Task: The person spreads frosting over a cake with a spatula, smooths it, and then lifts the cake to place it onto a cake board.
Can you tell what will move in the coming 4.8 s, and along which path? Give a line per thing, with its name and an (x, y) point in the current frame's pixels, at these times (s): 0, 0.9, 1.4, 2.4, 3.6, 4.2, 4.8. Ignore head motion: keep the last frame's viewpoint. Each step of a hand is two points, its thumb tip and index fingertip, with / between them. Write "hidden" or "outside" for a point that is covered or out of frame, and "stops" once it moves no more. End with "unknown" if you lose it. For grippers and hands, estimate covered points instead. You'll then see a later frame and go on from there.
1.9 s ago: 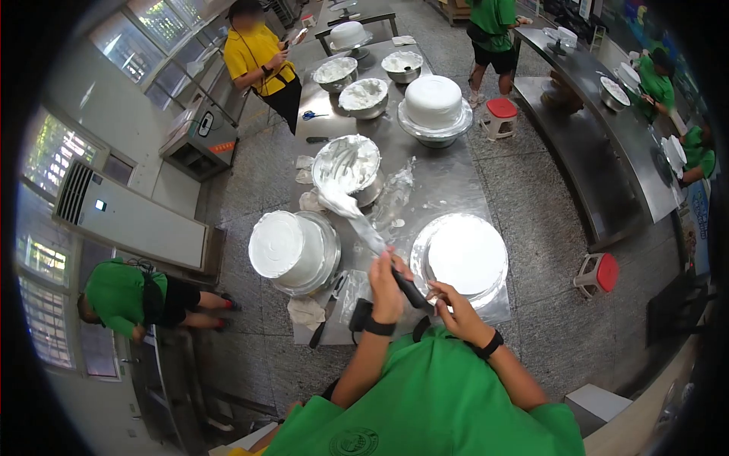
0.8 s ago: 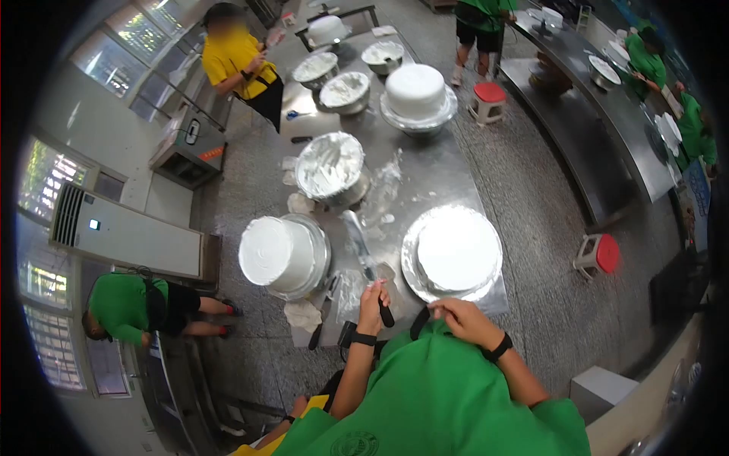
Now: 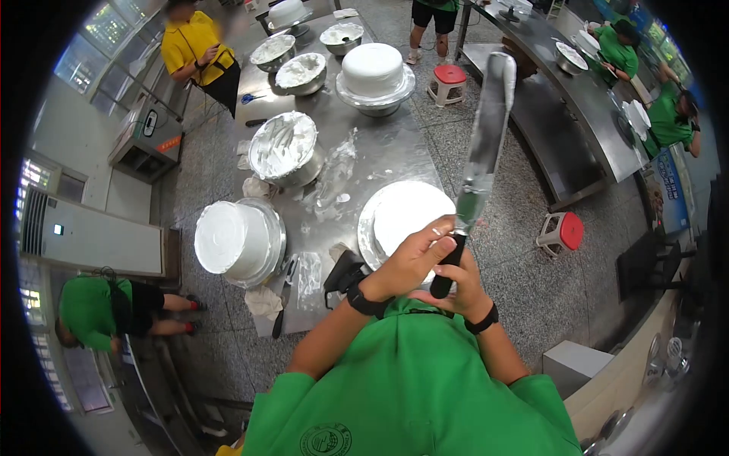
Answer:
black-handled metal icing spatula: (475, 188) (510, 200) (497, 138) (477, 235) (418, 259) (429, 253) (454, 244)
left hand: (446, 240)/(467, 224) (371, 278)/(374, 272) (378, 313)/(380, 305) (403, 305)/(405, 299) (320, 287)/(303, 302) (307, 285)/(307, 297) (314, 288)/(305, 290)
right hand: (418, 296)/(438, 269) (508, 263)/(519, 237) (508, 207)/(506, 181) (524, 253)/(522, 245) (466, 292)/(465, 285) (481, 282)/(487, 278) (502, 272)/(508, 272)

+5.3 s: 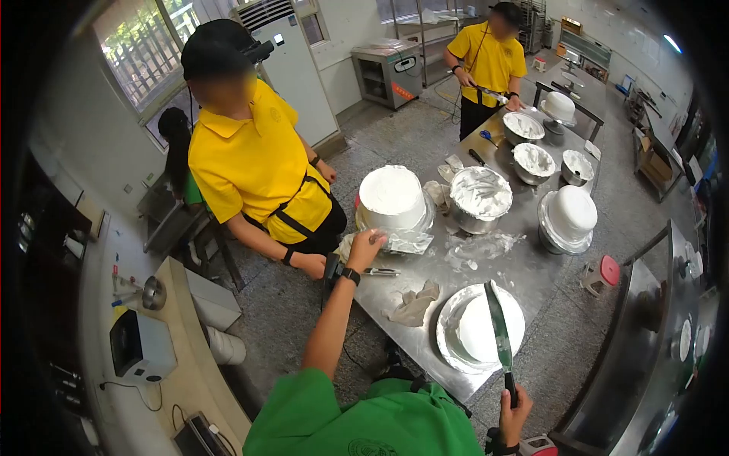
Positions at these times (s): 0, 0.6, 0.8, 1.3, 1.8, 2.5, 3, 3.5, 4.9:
black-handled metal icing spatula: (503, 345) (507, 348) (513, 346) (508, 345) (547, 361) (541, 374) (534, 378) (549, 363) (544, 357)
clear frosting-smeared plastic scraper: (406, 242) (406, 216) (405, 219) (407, 222) (416, 331) (382, 287) stops
left hand: (385, 238)/(382, 233) (395, 209)/(394, 204) (393, 211)/(394, 208) (396, 220)/(398, 217) (389, 345)/(386, 343) (370, 291)/(356, 292) (433, 330)/(441, 329) (434, 331)/(441, 332) (429, 337)/(437, 333)
right hand: (506, 390)/(507, 390) (504, 393)/(506, 390) (509, 393)/(512, 389) (507, 389)/(510, 386) (529, 405)/(531, 403) (530, 414)/(535, 409) (537, 400)/(544, 394) (555, 364)/(559, 362) (549, 346)/(543, 362)

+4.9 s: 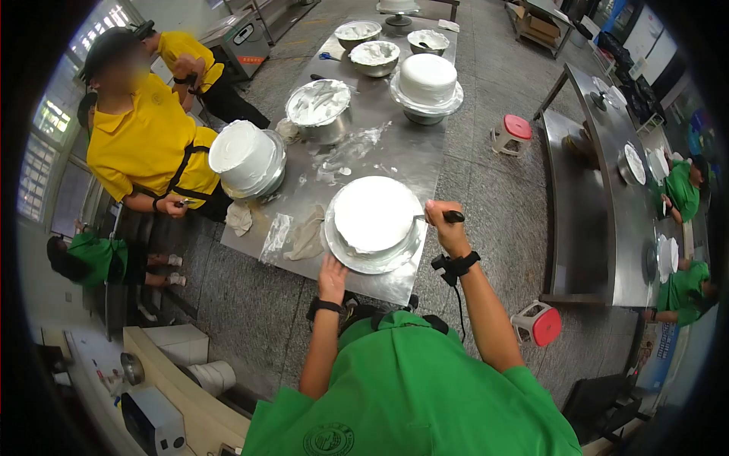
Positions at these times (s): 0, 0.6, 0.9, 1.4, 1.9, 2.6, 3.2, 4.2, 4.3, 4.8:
black-handled metal icing spatula: (433, 217) (428, 229) (422, 231) (421, 232) (424, 239) (430, 242) (449, 260) (384, 245) (381, 251) (373, 246)
white frosted cake: (375, 215) (375, 218) (374, 219) (369, 229) stops
left hand: (326, 256)/(335, 249) (347, 269)/(357, 263) (333, 261)/(341, 254) (341, 276)/(341, 266) (380, 291)/(379, 285) (371, 292)/(376, 289) (363, 285)/(367, 285) (385, 255)/(393, 259) (382, 260)/(391, 263) (376, 257)/(380, 261)
right hand: (428, 201)/(438, 223) (413, 215)/(430, 232) (405, 219)/(425, 235) (403, 221)/(425, 235) (407, 230)/(429, 244) (419, 227)/(417, 233) (491, 231)/(485, 255) (441, 251)/(420, 252) (435, 263)/(415, 255) (415, 283)/(398, 267)

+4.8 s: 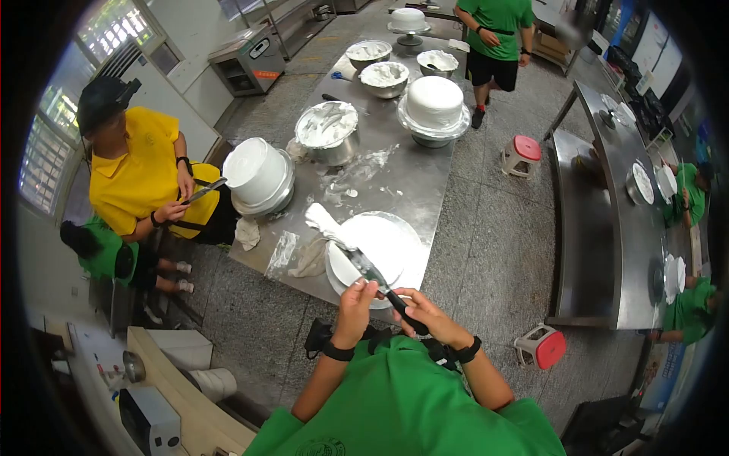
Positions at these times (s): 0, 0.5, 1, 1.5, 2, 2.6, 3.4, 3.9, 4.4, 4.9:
black-handled metal icing spatula: (369, 271) (384, 186) (349, 140) (378, 171) (434, 251) (427, 276) (449, 281) (456, 277) (450, 289) (428, 282)
left hand: (371, 282)/(375, 286) (319, 305)/(328, 301) (301, 327)/(307, 322) (326, 302)/(331, 299) (337, 291)/(339, 290) (331, 262)/(336, 258) (331, 251)/(336, 251) (339, 241)/(344, 242) stops
right hand: (407, 309)/(393, 293) (417, 225)/(411, 203) (376, 168)/(368, 152) (409, 201)/(399, 185) (446, 291)/(448, 280) (436, 293)/(437, 283) (477, 302)/(471, 300) (488, 287)/(481, 287) (473, 301)/(467, 301) (446, 294)/(441, 298)

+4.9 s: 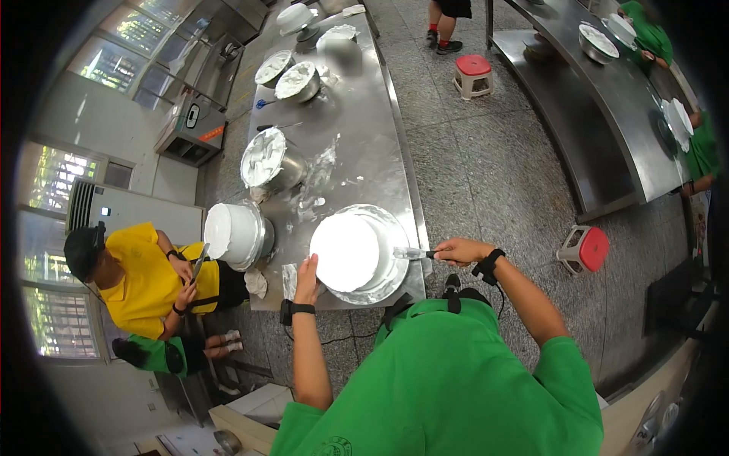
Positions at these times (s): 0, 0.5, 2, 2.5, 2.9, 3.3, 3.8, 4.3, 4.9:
black-handled metal icing spatula: (415, 253) (404, 246) (384, 270) (364, 276) (347, 285) (359, 276) (362, 278) (378, 273) (382, 262)
white frosted cake: (349, 252) (354, 246) (336, 270) (321, 277) (313, 287) (317, 277) (313, 278) (319, 269) (315, 265)
left hand: (314, 255)/(324, 252) (323, 258)/(331, 253) (321, 293)/(314, 284) (300, 299)/(301, 291) (292, 310)/(296, 303) (299, 296)/(300, 290) (290, 297)/(296, 292) (297, 291)/(301, 281) (341, 280)/(287, 274)
right hand: (437, 257)/(436, 262) (411, 251)/(424, 257) (410, 293)/(416, 287) (404, 299)/(404, 289) (395, 306)/(393, 295) (401, 300)/(397, 287) (405, 301)/(403, 288) (420, 296)/(417, 283) (426, 294)/(421, 278)

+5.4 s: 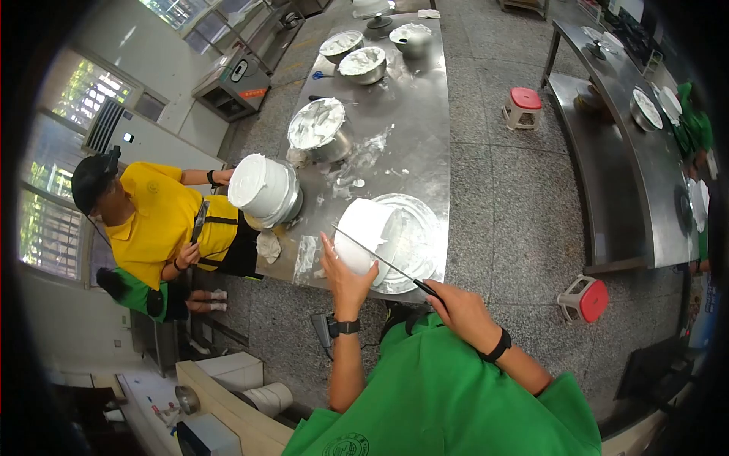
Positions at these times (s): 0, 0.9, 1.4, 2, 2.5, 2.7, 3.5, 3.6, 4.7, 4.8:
black-handled metal icing spatula: (390, 264) (378, 263) (379, 264) (373, 271) (378, 262) (378, 263) (400, 249) (399, 248) (415, 231) (414, 230)
left hand: (375, 264)/(321, 235) (369, 270)/(323, 237) (364, 281)/(321, 249) (361, 289)/(320, 258) (362, 290)/(321, 260) (361, 291)/(321, 261) (368, 270)/(340, 223) (369, 268)/(343, 221) (368, 273)/(345, 245) (364, 278)/(339, 252)
right hand: (432, 300)/(430, 283) (422, 293)/(420, 276) (422, 294)/(420, 278) (416, 303)/(415, 286) (422, 297)/(421, 282) (422, 297)/(422, 282) (435, 285)/(434, 271) (436, 284)/(434, 271) (448, 270)/(447, 257) (448, 265)/(447, 253)

